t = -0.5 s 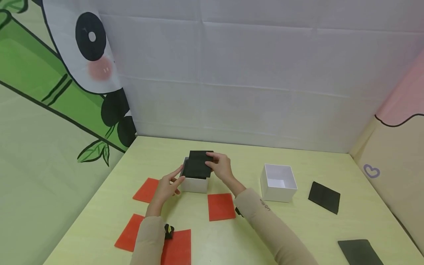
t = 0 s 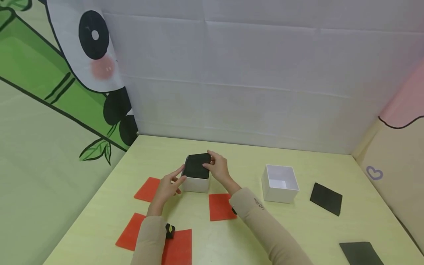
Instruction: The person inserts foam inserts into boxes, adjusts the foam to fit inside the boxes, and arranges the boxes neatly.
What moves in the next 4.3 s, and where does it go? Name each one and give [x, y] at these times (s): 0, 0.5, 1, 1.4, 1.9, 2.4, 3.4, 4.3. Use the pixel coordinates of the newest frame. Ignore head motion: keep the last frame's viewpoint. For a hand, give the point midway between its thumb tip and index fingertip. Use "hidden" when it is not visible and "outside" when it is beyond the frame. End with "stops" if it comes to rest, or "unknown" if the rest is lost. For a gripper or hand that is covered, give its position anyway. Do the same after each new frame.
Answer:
right hand: [200, 157] [196, 164] [195, 169] [193, 168] [189, 168] [190, 170] [195, 165] [209, 169]

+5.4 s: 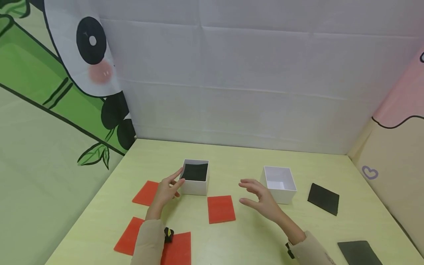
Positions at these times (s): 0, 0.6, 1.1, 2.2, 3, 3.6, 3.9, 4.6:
right hand: [233, 191] [255, 205] [277, 211] [315, 232] [330, 242] [339, 250] [342, 251] [347, 252]

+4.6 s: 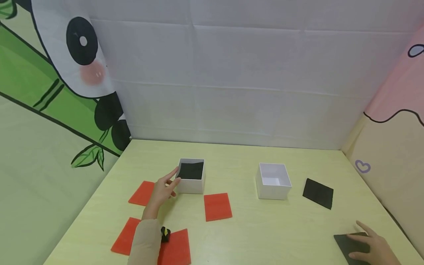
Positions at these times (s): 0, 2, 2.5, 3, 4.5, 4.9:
black foam square: [355, 249] [325, 238] [304, 234] [286, 226] [240, 204] [229, 199]
right hand: [340, 245] [324, 231] [308, 228] [290, 220] [243, 200] [232, 196]

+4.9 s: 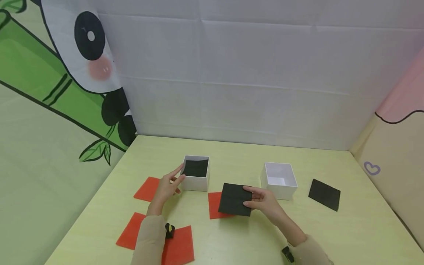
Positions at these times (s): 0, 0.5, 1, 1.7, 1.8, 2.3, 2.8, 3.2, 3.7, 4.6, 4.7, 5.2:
black foam square: [235, 199] [226, 189] [217, 179] [206, 168] [204, 167] [201, 162] [196, 164] stops
right hand: [237, 195] [228, 185] [220, 176] [209, 165] [207, 164] [202, 157] [198, 158] [197, 160] [195, 165] stops

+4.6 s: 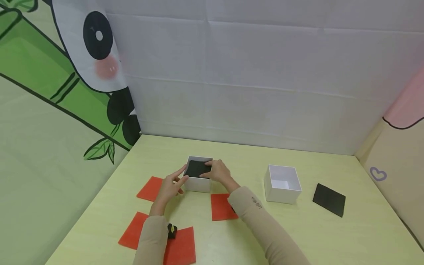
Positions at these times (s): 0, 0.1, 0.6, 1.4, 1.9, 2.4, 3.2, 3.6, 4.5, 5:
right hand: [197, 170] [198, 170] [199, 170] [199, 171] [197, 168] [200, 169] [212, 173] [215, 177] [224, 191] [232, 198]

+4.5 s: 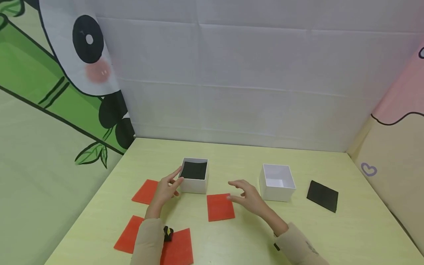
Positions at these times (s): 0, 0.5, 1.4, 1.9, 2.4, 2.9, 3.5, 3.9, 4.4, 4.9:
right hand: [221, 189] [229, 196] [251, 207] [268, 211] [288, 208] [303, 195] [307, 192] [309, 192] stops

